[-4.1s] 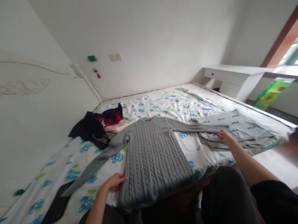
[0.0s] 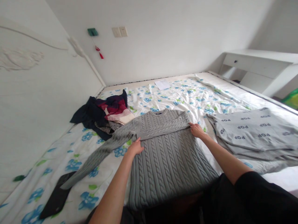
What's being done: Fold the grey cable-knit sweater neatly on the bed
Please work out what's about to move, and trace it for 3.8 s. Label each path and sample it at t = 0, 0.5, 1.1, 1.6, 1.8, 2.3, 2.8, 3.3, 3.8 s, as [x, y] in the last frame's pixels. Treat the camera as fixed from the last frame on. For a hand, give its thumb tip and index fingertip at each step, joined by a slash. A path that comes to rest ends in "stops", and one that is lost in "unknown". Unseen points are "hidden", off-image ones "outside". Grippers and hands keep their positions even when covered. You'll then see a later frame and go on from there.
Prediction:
left hand: [142, 148]/[141, 143] [142, 148]/[140, 143] [142, 145]/[138, 140] [142, 148]/[139, 146] [131, 142]/[130, 141] [102, 159]/[103, 159] [86, 127]/[87, 122] [140, 141]/[139, 138] [139, 145]/[138, 139]
right hand: [191, 130]/[189, 129] [193, 132]/[189, 129] [195, 131]/[193, 127] [189, 132]/[188, 123] [187, 136]/[187, 126] [189, 139]/[188, 130] [188, 138]/[185, 133] [183, 136]/[181, 133] [177, 127]/[178, 123]

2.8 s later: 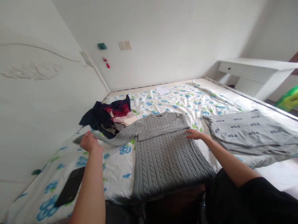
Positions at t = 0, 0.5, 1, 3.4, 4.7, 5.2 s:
left hand: [99, 124]/[99, 121] [142, 139]/[142, 136] [141, 144]/[141, 139] [139, 141]/[141, 139] [140, 134]/[142, 134] [144, 137]/[142, 134]
right hand: [186, 137]/[184, 132] [181, 135]/[180, 132] [176, 127]/[177, 123] [184, 124]/[182, 123] [185, 125]/[183, 123] [187, 128]/[184, 124]

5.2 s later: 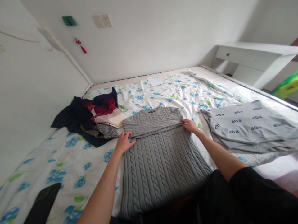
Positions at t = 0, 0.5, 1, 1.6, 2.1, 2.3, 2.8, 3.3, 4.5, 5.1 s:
left hand: [133, 140]/[132, 135] [127, 138]/[129, 136] [127, 139]/[129, 133] [126, 139]/[129, 139] [131, 139]/[132, 136] [128, 140]/[130, 138] [138, 129]/[137, 125] [138, 132]/[133, 126] [132, 126]/[128, 121] [126, 147]/[125, 145]
right hand: [184, 125]/[181, 120] [183, 123]/[181, 123] [186, 122]/[183, 120] [187, 124]/[184, 121] [187, 124]/[184, 122] [188, 123]/[185, 122] [183, 122]/[184, 122] [176, 115]/[177, 109] [177, 116]/[179, 111] [183, 133]/[185, 125]

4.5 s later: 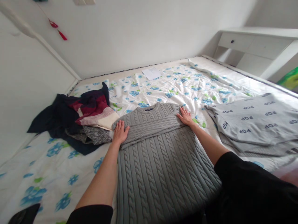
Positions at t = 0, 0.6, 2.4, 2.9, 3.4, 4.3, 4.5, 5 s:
grey cable-knit sweater: [157, 147] [158, 154] [161, 160] [161, 153] stops
left hand: [127, 127]/[123, 121] [120, 155]/[120, 151] [116, 196]/[107, 200] [125, 164]/[117, 168] [125, 170]/[117, 172] [121, 189]/[115, 181] [119, 196]/[115, 186] [117, 153]/[118, 155]
right hand: [177, 114]/[180, 108] [186, 133]/[188, 124] [204, 144]/[204, 146] [192, 130]/[194, 134] [192, 133]/[196, 135] [202, 154]/[204, 150] [202, 155]/[204, 150] [194, 123]/[193, 126]

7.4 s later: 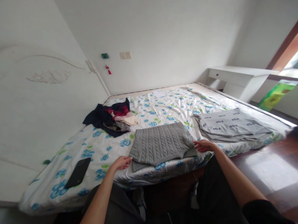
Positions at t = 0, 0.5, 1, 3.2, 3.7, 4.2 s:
left hand: [137, 158]/[130, 161] [138, 150]/[134, 150] unknown
right hand: [191, 144]/[195, 147] [186, 137]/[190, 137] [189, 138]/[191, 134] [180, 125]/[184, 127] [181, 129]/[185, 131] [182, 132]/[186, 131]

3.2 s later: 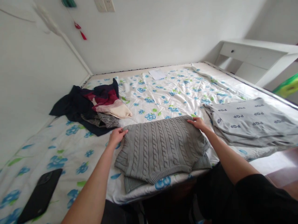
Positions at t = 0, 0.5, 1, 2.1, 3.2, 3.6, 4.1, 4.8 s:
left hand: [131, 129]/[127, 131] [134, 140]/[128, 143] [132, 139]/[126, 137] [145, 184]/[144, 179] [143, 190]/[144, 189] [152, 183]/[154, 178] [155, 183]/[156, 182] [158, 182]/[160, 169]
right hand: [186, 120]/[191, 122] [188, 126]/[192, 127] [189, 129]/[193, 127] [200, 167]/[198, 165] [200, 169]/[199, 168] [194, 166]/[192, 166] [195, 168]/[191, 169] [195, 166]/[186, 161]

